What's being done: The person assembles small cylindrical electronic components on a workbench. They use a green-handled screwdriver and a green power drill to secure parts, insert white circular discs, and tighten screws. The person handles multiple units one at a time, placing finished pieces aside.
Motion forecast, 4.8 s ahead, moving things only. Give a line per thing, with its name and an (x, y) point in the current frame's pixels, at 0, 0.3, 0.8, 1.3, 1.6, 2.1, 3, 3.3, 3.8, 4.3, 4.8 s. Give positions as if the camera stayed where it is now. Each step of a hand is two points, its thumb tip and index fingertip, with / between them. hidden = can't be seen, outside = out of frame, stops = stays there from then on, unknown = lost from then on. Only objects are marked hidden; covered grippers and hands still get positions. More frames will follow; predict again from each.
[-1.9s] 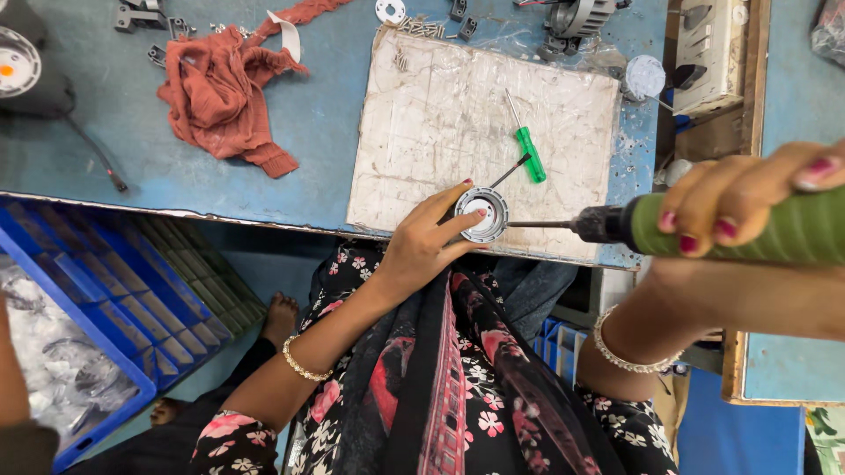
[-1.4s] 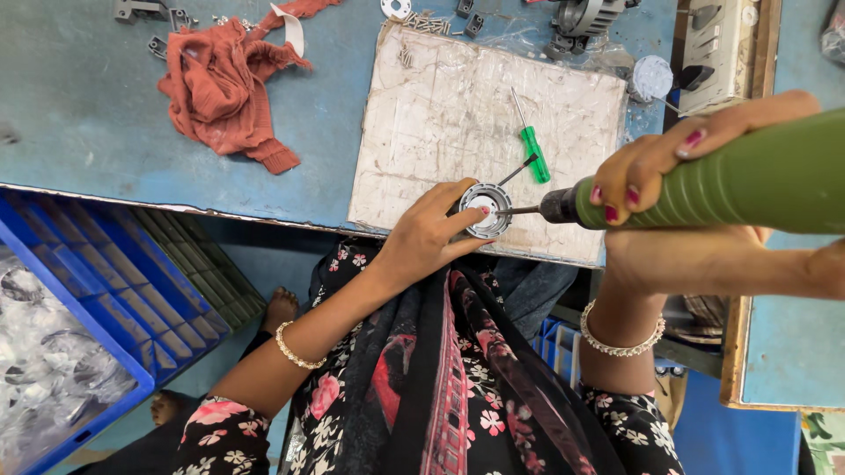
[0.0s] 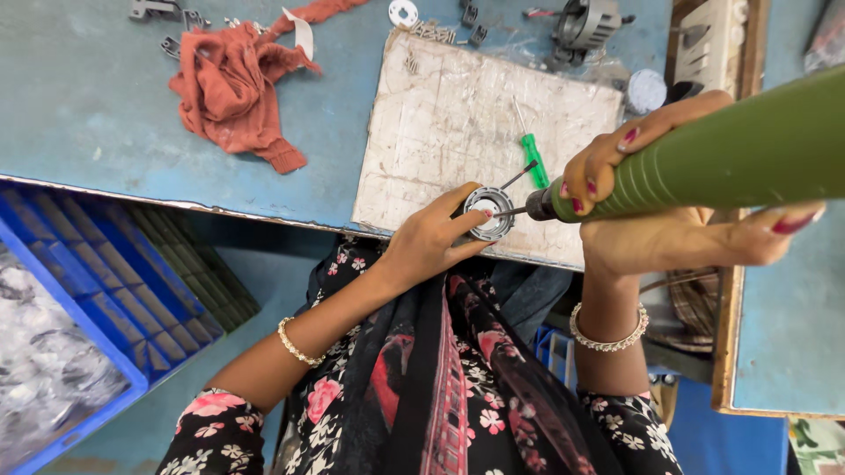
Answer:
green power drill: (720, 161) (729, 145) (702, 147) (691, 155) (698, 139) (819, 103) stops
grey finned cylindrical housing with wire: (487, 214) (481, 214) (482, 215) (484, 219) (486, 219) (491, 232) (478, 205) (480, 200) (481, 201) (472, 203) (472, 201)
left hand: (486, 244)/(484, 214) (487, 244)/(472, 177) (487, 244)/(469, 176) (485, 245)/(481, 183) (489, 245)/(484, 187) (488, 256)/(497, 197) (472, 238)/(488, 161) (477, 233)/(488, 169) (497, 223)/(477, 172) (463, 237)/(490, 179) (482, 231)/(489, 179)
right hand: (815, 261)/(644, 154) outside/(673, 159) (840, 246)/(634, 160) (570, 132)/(639, 105) (615, 126)/(638, 112) (779, 299)/(796, 289) (473, 237)/(489, 179) (502, 220)/(503, 200) (489, 233)/(502, 228) (472, 250)/(477, 234) (527, 163)/(522, 156)

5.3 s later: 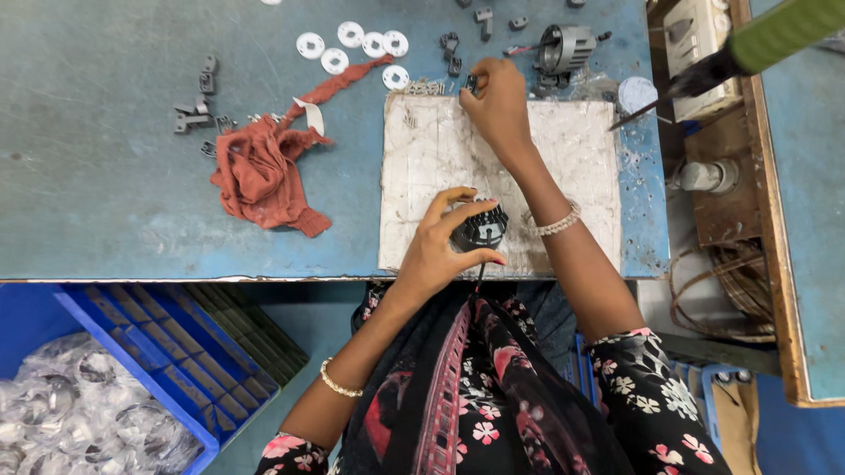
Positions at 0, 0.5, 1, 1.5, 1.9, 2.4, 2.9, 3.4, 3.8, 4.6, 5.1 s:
grey finned cylindrical housing with wire: (481, 226) (482, 226) (479, 228) (483, 220) (485, 222) (488, 225) (503, 220) (497, 232) (482, 225) (485, 227) (478, 225)
small grey plastic bracket: (471, 83) (492, 222) (489, 226) (486, 229) (491, 227) (498, 226) (505, 225) (496, 229) (488, 233) stops
left hand: (502, 263)/(492, 203) (512, 256)/(491, 201) (506, 253)/(491, 202) (488, 239)/(489, 218) (485, 242)/(488, 221) (490, 240)/(493, 221) (498, 235)/(500, 216) (493, 248)/(494, 227) (487, 246)/(487, 225) stops
right hand: (463, 91)/(476, 77) (513, 226)/(501, 210) (503, 238)/(498, 226) (508, 239)/(500, 231) (465, 92)/(460, 81) (448, 77)/(442, 74) (457, 85)/(453, 81) (520, 217)/(519, 208) (508, 231)/(509, 220) (497, 183)/(489, 163) (420, 129)/(420, 117)

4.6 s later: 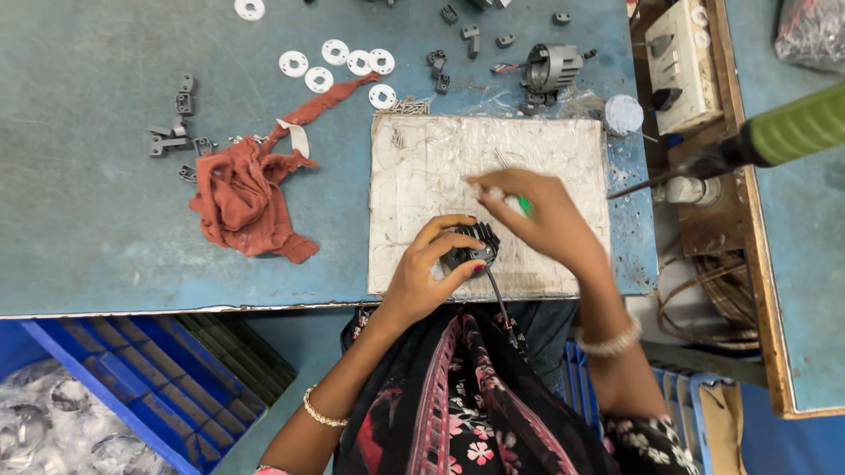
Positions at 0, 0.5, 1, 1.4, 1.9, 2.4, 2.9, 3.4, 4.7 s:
green power drill: (786, 132) (786, 132) (786, 132) (786, 132) (786, 132) (786, 132) (786, 132) outside (679, 60)
grey finned cylindrical housing with wire: (473, 247) (466, 245) (468, 242) (466, 242) (455, 252) (446, 239) (451, 246) (477, 242) (481, 231)
small grey plastic bracket: (481, 253) (476, 251) (477, 249) hidden hidden hidden hidden hidden (490, 237)
left hand: (476, 268)/(476, 247) (473, 263)/(472, 244) (473, 262)/(474, 241) (478, 261)/(476, 240) (472, 256)/(474, 232) (451, 260)/(452, 235) (454, 257)/(455, 235) (472, 253)/(473, 235) (488, 249)/(488, 227)
right hand: (483, 202)/(474, 182) (403, 146)/(402, 135) (485, 192)/(468, 184) (482, 249)/(477, 238) (486, 254)/(483, 238) (481, 266)/(481, 258) (491, 251)/(479, 228) outside (786, 128)/(605, 105)

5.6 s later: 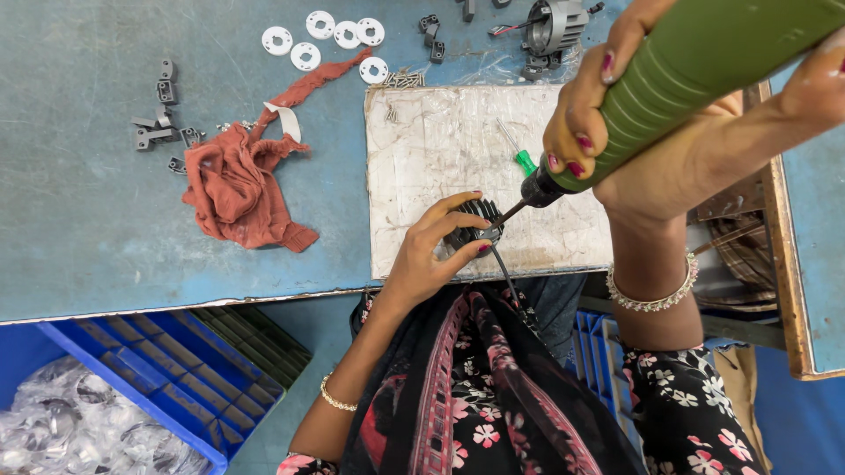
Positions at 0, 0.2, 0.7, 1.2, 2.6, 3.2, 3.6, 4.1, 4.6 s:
green power drill: (667, 79) (669, 78) (667, 75) (660, 70) (647, 69) (644, 75) (637, 72) (688, 75) (697, 79)
left hand: (486, 249)/(483, 224) (485, 249)/(483, 224) (487, 249)/(485, 225) (487, 248)/(485, 225) (499, 250)/(480, 194) (508, 242)/(487, 180) (508, 244)/(492, 184) stops
right hand: outside/(625, 100) outside/(636, 104) outside/(625, 101) (821, 119)/(609, 94) (808, 140)/(586, 105) (830, 133)/(600, 109) (785, 148)/(578, 101) outside/(639, 104) outside/(643, 110)

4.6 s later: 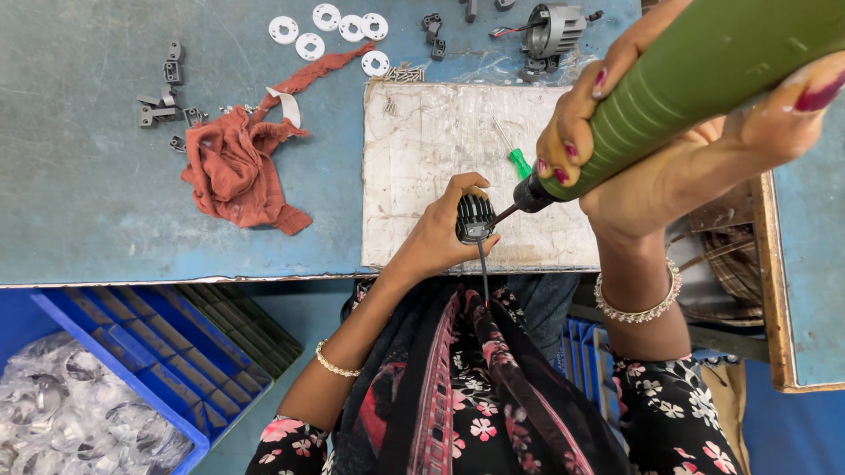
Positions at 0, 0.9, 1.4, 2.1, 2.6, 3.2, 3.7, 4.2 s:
green power drill: (680, 82) (716, 57) (727, 32) (764, 64) (716, 68) (698, 72) (656, 20) (652, 14)
grey finned cylindrical housing with wire: (475, 219) (484, 215) (503, 193) (490, 224) (480, 223) (478, 222) (490, 223) (513, 224)
right hand: (813, 160)/(619, 103) (623, 104)/(593, 105) (542, 113)/(564, 105) (611, 85)/(635, 81) (579, 97)/(603, 100) (552, 159)/(563, 123) (507, 170)/(522, 138) (520, 154)/(536, 125)

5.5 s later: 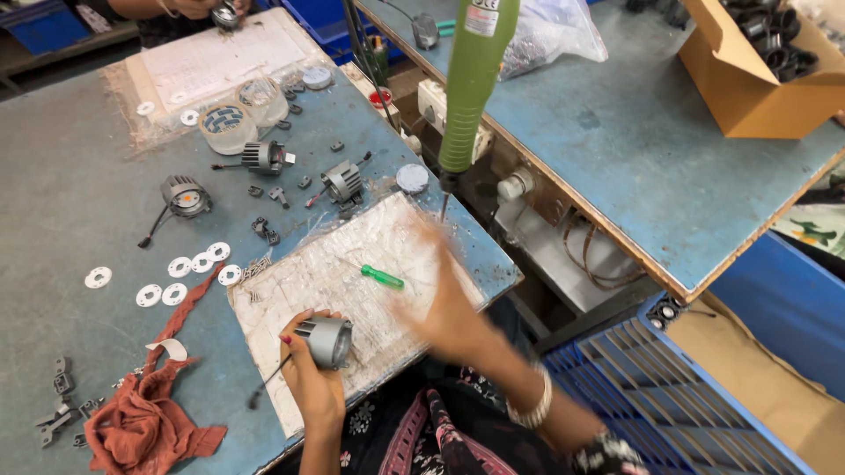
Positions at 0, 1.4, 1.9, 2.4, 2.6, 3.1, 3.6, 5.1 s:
grey finned cylindrical housing with wire: (326, 342) (649, 226) (649, 191) (638, 187) (638, 187) (638, 187) (638, 187) hidden
grey finned cylindrical housing with wire: (342, 181) (342, 181) (342, 181) (342, 181) (342, 181) (322, 183) (294, 341) (375, 425)
left hand: (285, 338)/(310, 315) (348, 378)/(342, 382) (328, 376)/(332, 391) (254, 231)/(235, 212) (274, 199)/(266, 163) (333, 200)/(315, 164) (322, 344)/(295, 331) (389, 468)/(392, 395)
right hand: (385, 300)/(414, 218) (635, 221)/(675, 211) (642, 196)/(673, 181) (402, 308)/(400, 301) (402, 304)/(401, 299) (402, 304)/(400, 298) (344, 388)/(353, 340) (396, 422)/(382, 414)

